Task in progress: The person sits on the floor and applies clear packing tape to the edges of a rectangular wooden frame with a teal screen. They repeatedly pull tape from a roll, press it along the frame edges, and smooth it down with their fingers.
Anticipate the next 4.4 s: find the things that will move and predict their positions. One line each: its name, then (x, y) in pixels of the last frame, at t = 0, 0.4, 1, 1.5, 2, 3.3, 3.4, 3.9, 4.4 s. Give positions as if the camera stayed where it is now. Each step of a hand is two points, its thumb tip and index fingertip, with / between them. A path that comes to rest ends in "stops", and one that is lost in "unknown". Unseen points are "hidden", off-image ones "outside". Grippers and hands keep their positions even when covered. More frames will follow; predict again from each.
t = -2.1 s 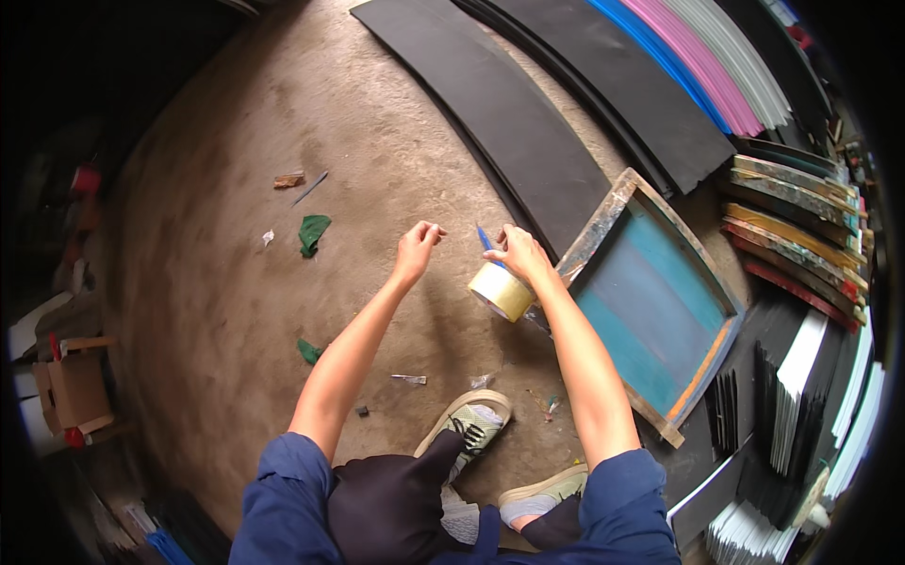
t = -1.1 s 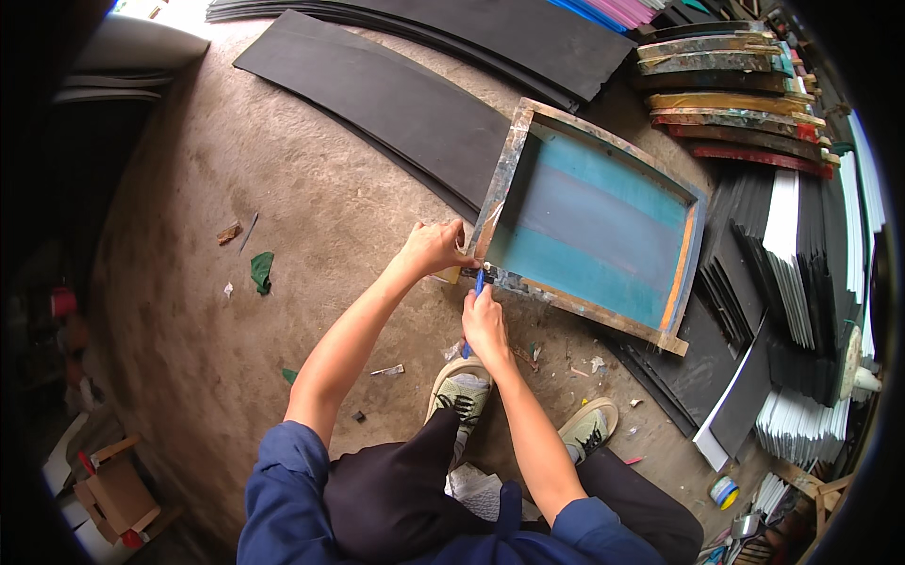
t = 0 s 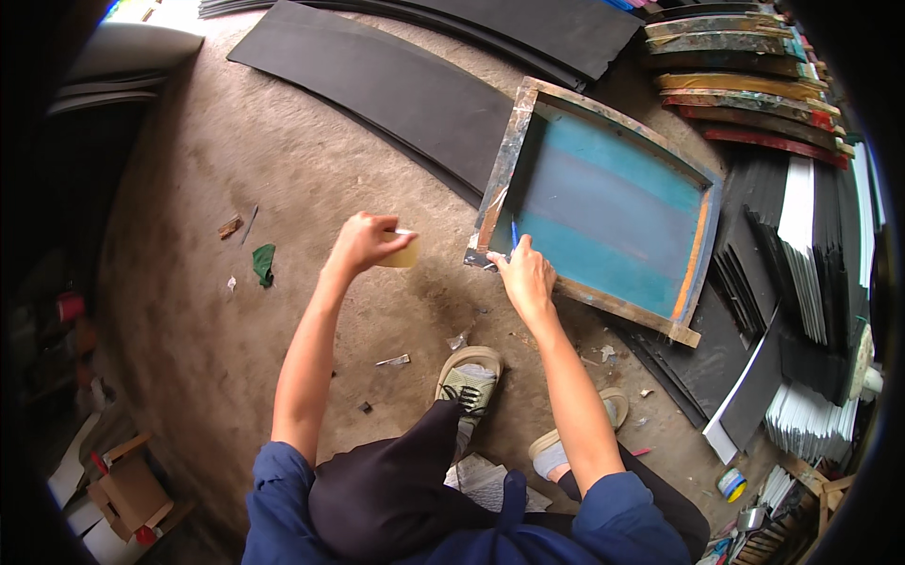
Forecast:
roll of clear packing tape: (397, 250) (420, 139) (431, 131) stops
blue utility knife: (516, 243) (473, 165) (466, 154) stops
left hand: (416, 234)/(390, 236) (427, 164)/(417, 144) (468, 187)/(470, 164) (487, 259)/(499, 240) (490, 252)/(491, 241) (595, 232)/(630, 129) (594, 207)/(612, 145) (564, 159)/(544, 146) (481, 241)/(475, 233)
right hand: (489, 255)/(521, 251) (459, 155)/(479, 148) (529, 184)/(527, 163) (673, 323)/(676, 309) (672, 317)/(677, 315) (832, 374)/(839, 370) (836, 377)/(842, 374) (811, 349)/(813, 345) (682, 309)/(685, 308)

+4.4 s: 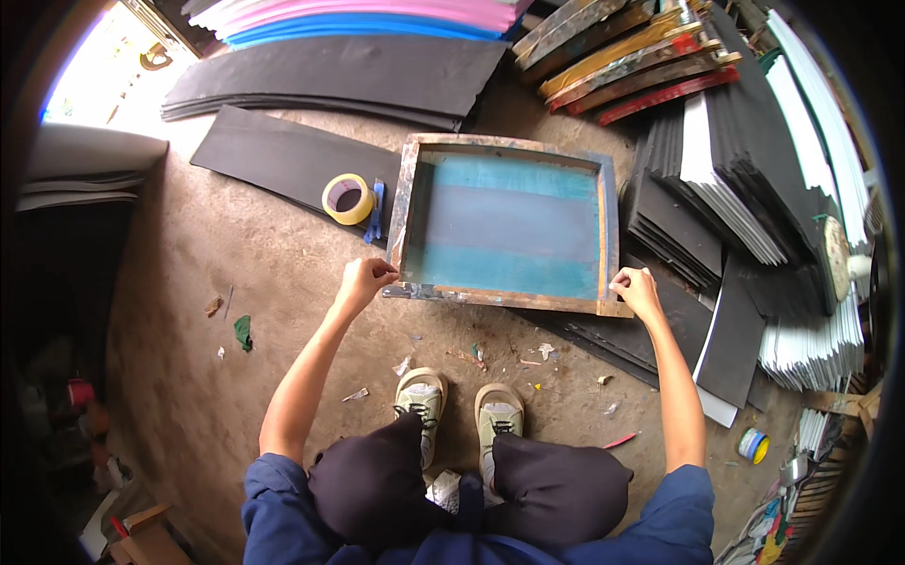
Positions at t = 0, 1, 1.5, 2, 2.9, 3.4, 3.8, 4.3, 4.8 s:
left hand: (396, 276)/(392, 271) (401, 278)/(392, 277) (405, 278)/(399, 271) (402, 280)/(397, 274) (404, 282)/(400, 276) (402, 281)/(399, 257) (492, 277)/(521, 272) (563, 295)/(591, 297) (572, 305)/(587, 308)
right hand: (611, 287)/(615, 285) (604, 293)/(607, 290) (604, 295)/(602, 288) (597, 290)/(600, 292) (598, 292)/(601, 291) (602, 282)/(601, 271) (600, 255)/(621, 233) stops

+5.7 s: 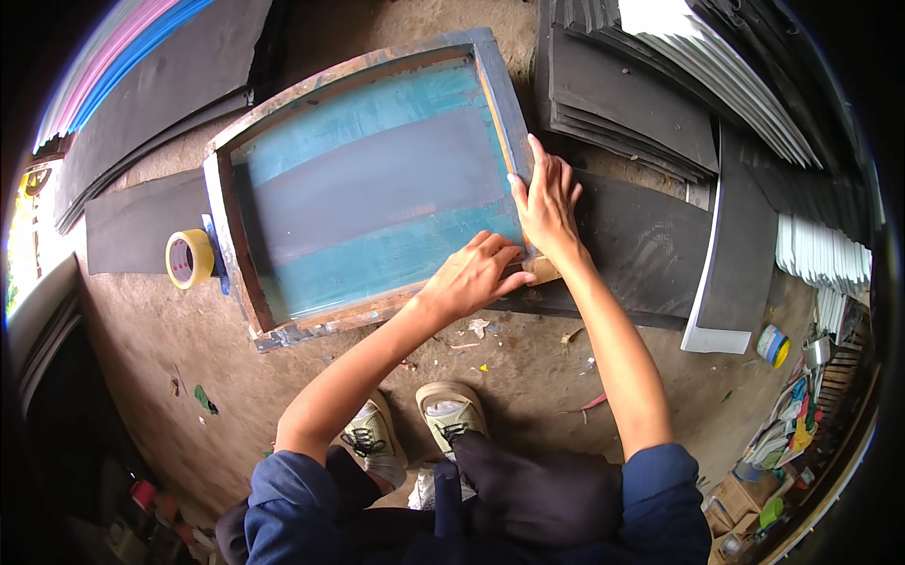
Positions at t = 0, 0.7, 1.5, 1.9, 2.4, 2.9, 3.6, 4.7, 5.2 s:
left hand: (527, 278)/(517, 251) (510, 250)/(498, 229) (493, 244)/(497, 226) (253, 293)/(230, 288) (255, 285)/(254, 276) (261, 280)/(260, 267) stops
right hand: (510, 181)/(533, 138) (512, 180)/(535, 139) (510, 182)/(533, 140) (509, 238)/(506, 207) (495, 258)/(492, 213) (349, 300)/(335, 251) (379, 280)/(349, 262) (335, 295)/(309, 306) (307, 333)/(305, 313)

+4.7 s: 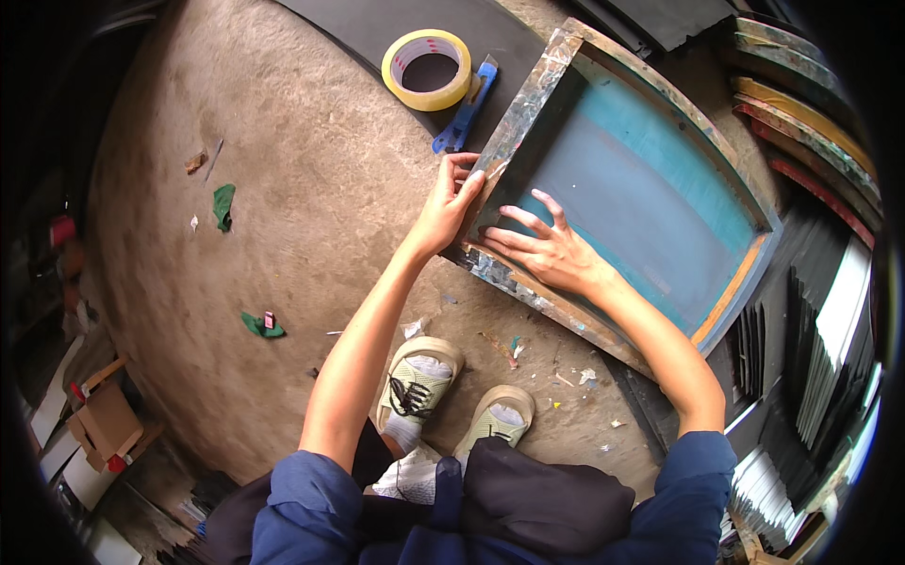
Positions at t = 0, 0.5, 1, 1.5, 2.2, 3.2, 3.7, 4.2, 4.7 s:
left hand: (479, 176)/(475, 159) (478, 176)/(473, 159) (474, 175)/(471, 160) (463, 171)/(457, 152) (488, 285)/(502, 255) (452, 270)/(479, 246) (475, 283)/(515, 244) (670, 376)/(677, 331) (657, 370)/(674, 325)
right hand: (522, 258)/(490, 243) (474, 268)/(486, 248) (460, 257)/(475, 245) (478, 282)/(518, 264) (604, 350)/(638, 339) (641, 372)/(649, 358) (668, 369)/(683, 357) (694, 345)/(718, 337) (694, 344)/(718, 336)

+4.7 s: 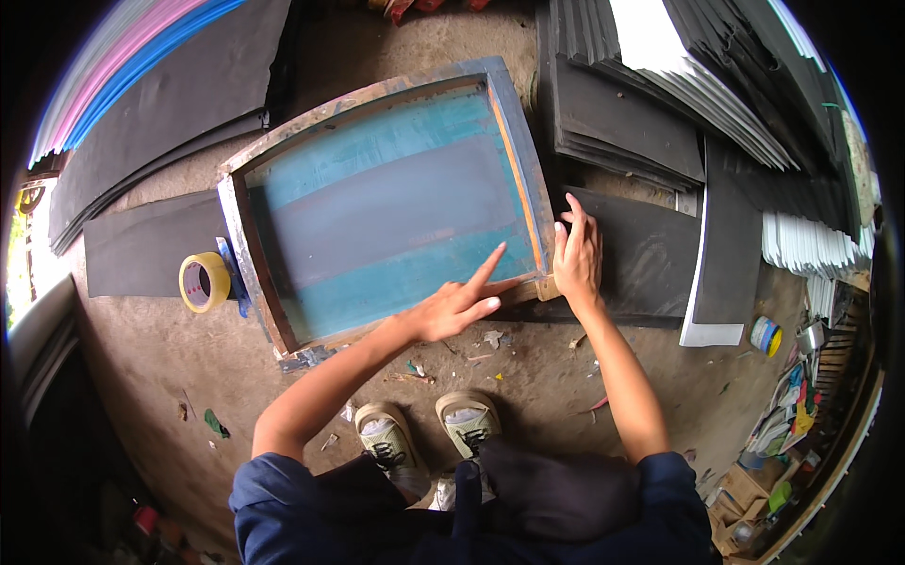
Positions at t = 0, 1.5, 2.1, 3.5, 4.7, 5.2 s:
roll of clear packing tape: (205, 281) (205, 281) (205, 281) (201, 295) (183, 417) outside
blue utility knife: (233, 275) (233, 275) (233, 275) (234, 258) (239, 293) (239, 293)
left hand: (498, 301)/(495, 243) (316, 360)/(309, 340) (297, 339)/(290, 321) (232, 307)/(215, 304) (235, 434)/(212, 435) outside
right hand: (557, 224)/(570, 195) (438, 325)/(435, 292) (331, 343)/(310, 326) (233, 265)/(229, 254) (228, 369)/(185, 352) outside

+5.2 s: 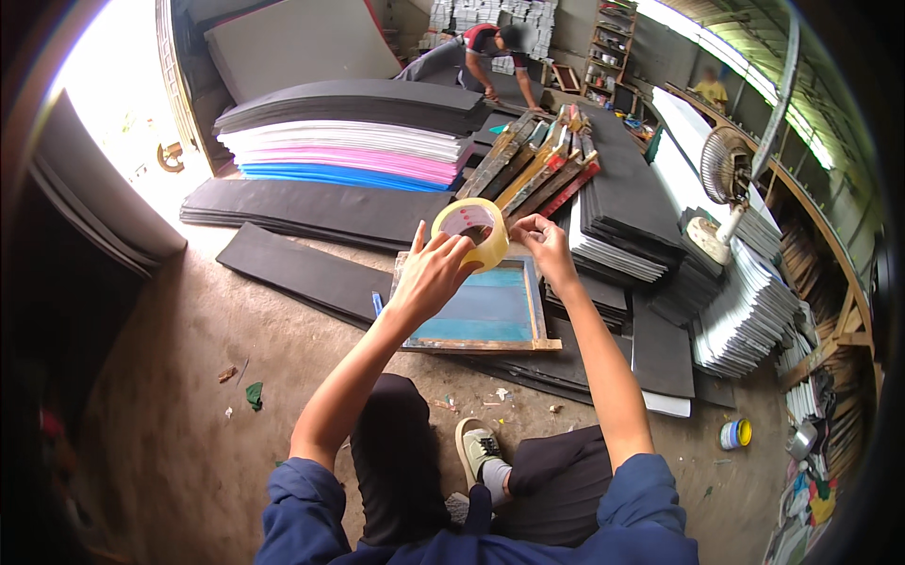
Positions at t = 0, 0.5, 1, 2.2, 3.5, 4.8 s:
roll of clear packing tape: (470, 234) (483, 270) (458, 292) (378, 329) (335, 342) (353, 356)
left hand: (476, 265)/(468, 248) (490, 267)/(469, 267) (466, 294)/(441, 289) (381, 298)/(372, 306) (346, 316)/(340, 323) (370, 339)/(356, 342)
right hand: (509, 233)/(511, 229) (535, 248)/(539, 249) (541, 248)/(543, 250) (590, 277)/(592, 278) (528, 355)/(561, 359) (490, 343)/(507, 336)

